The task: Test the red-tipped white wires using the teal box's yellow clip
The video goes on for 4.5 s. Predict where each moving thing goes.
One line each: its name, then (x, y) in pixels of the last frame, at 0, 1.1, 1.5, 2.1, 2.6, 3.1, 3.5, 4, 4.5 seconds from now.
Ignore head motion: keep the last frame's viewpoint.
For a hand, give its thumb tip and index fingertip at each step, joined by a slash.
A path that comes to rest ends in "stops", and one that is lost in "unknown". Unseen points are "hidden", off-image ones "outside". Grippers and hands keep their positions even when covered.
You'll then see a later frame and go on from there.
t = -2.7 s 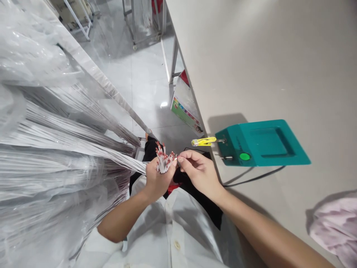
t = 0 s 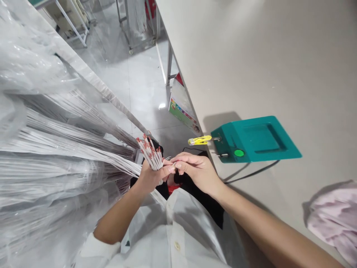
bundle of red-tipped white wires: (153, 158) (153, 166) (154, 163) (160, 159) (162, 158) (161, 147) (164, 147) (174, 151) (172, 140)
left hand: (175, 166)/(175, 172) (174, 168)/(176, 173) (172, 163)/(174, 167) (175, 165)/(178, 167) (177, 163)/(175, 156) (175, 152)/(175, 141) (180, 154)/(181, 144) (185, 158)/(184, 149) (189, 145)/(185, 137)
right hand: (175, 163)/(171, 163) (180, 167)/(184, 171) (182, 160)/(178, 157) (180, 165)/(182, 168) (181, 160)/(178, 164) (200, 148)/(196, 140) (190, 151)/(187, 142) (195, 151)/(197, 156) (212, 139)/(204, 135)

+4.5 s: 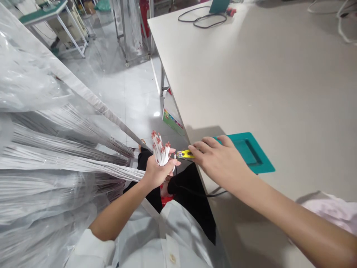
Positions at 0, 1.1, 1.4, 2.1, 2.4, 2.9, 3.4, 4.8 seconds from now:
bundle of red-tipped white wires: (161, 153) (163, 155) (161, 156) (167, 156) (163, 157) (151, 170) (152, 172) (158, 171)
left hand: (176, 159)/(174, 151) (176, 162)/(174, 153) (175, 162)/(173, 153) (179, 161)/(176, 152) (175, 162)/(173, 154) (167, 180)/(166, 162) (165, 182)/(163, 167) (166, 174)/(166, 176)
right hand: (198, 153)/(191, 149) (192, 156)/(190, 145) (193, 157)/(191, 145) (195, 156)/(193, 151) (192, 157)/(188, 143) (168, 184)/(164, 180) (175, 172)/(172, 170) (171, 173)/(170, 174)

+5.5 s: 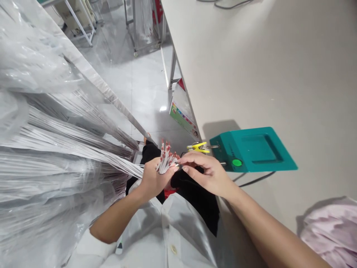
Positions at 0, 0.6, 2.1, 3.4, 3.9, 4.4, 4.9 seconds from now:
bundle of red-tipped white wires: (166, 162) (163, 157) (159, 166) (163, 168) (166, 167) (170, 153) (174, 146)
left hand: (175, 167)/(174, 168) (177, 167)/(171, 177) (176, 169)/(176, 176) (173, 168)/(175, 168) (175, 169)/(176, 171) (181, 161)/(179, 146) (186, 155)/(184, 144)
right hand: (184, 166)/(179, 165) (184, 171)/(179, 172) (182, 168)/(176, 166) (179, 167)/(180, 170) (181, 166)/(176, 169) (207, 152)/(201, 141) (210, 145)/(206, 148)

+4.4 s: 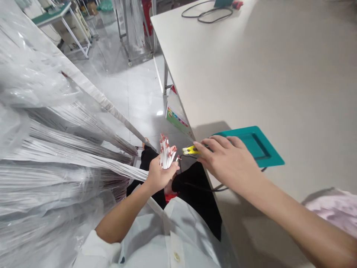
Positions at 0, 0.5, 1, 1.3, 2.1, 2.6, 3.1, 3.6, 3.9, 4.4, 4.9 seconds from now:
bundle of red-tipped white wires: (166, 156) (170, 149) (177, 152) (176, 152) (160, 163) (161, 162) (157, 160) (157, 165) (155, 163) (161, 166) (173, 173)
left hand: (177, 163)/(175, 149) (182, 158)/(179, 147) (184, 157)/(182, 152) (182, 158)/(180, 153) (174, 172)/(174, 157) (170, 170)/(168, 152) (171, 173)/(176, 161) (169, 169)/(173, 167) (168, 168)/(170, 167) (170, 169)/(169, 172) (173, 182)/(170, 188)
right hand: (200, 154)/(194, 144) (203, 147)/(200, 150) (203, 147)/(198, 147) (198, 152)/(191, 138) (175, 163)/(174, 165) (172, 170)/(165, 166) (172, 166)/(172, 170) (174, 169)/(171, 170) (175, 166)/(172, 166) (174, 167)/(174, 168) (181, 178)/(177, 181)

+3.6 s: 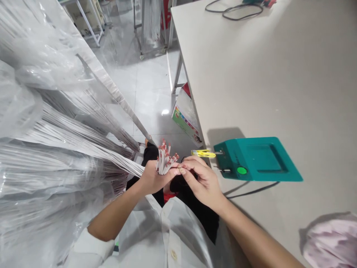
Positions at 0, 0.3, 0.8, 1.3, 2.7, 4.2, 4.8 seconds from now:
bundle of red-tipped white wires: (165, 163) (162, 162) (168, 165) (179, 173) (157, 162) (168, 169) (177, 177)
left hand: (177, 169)/(182, 168) (175, 168)/(178, 167) (178, 170)/(176, 172) (179, 183)/(175, 189) (178, 173)/(178, 176) (178, 171)/(179, 171) (178, 182)/(177, 184)
right hand: (184, 170)/(180, 171) (184, 168)/(182, 167) (183, 167)/(183, 169) (188, 180)/(183, 183) (180, 172)/(176, 172) (186, 171)/(181, 171) (188, 179)/(191, 180)

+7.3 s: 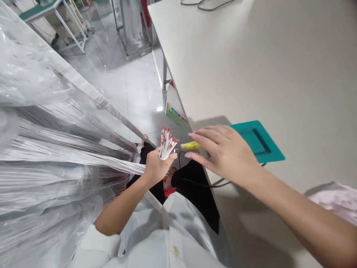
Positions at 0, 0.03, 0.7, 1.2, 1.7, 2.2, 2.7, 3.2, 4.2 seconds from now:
bundle of red-tipped white wires: (166, 147) (165, 147) (156, 156) (159, 158) (155, 158) (158, 158) (159, 158) (153, 157) (152, 160)
left hand: (175, 154)/(174, 149) (175, 155)/(173, 149) (169, 164)/(168, 153) (173, 165)/(173, 167) (166, 160)/(167, 158) (167, 161)/(167, 160) (168, 162)/(169, 163) (165, 161)/(165, 159) (165, 163)/(167, 164)
right hand: (189, 155)/(188, 140) (188, 155)/(187, 142) (173, 164)/(173, 161) (173, 157)/(173, 164) (169, 165)/(167, 169) (176, 160)/(171, 160) (172, 159)/(171, 162) (176, 156)/(173, 155) (171, 159)/(171, 163)

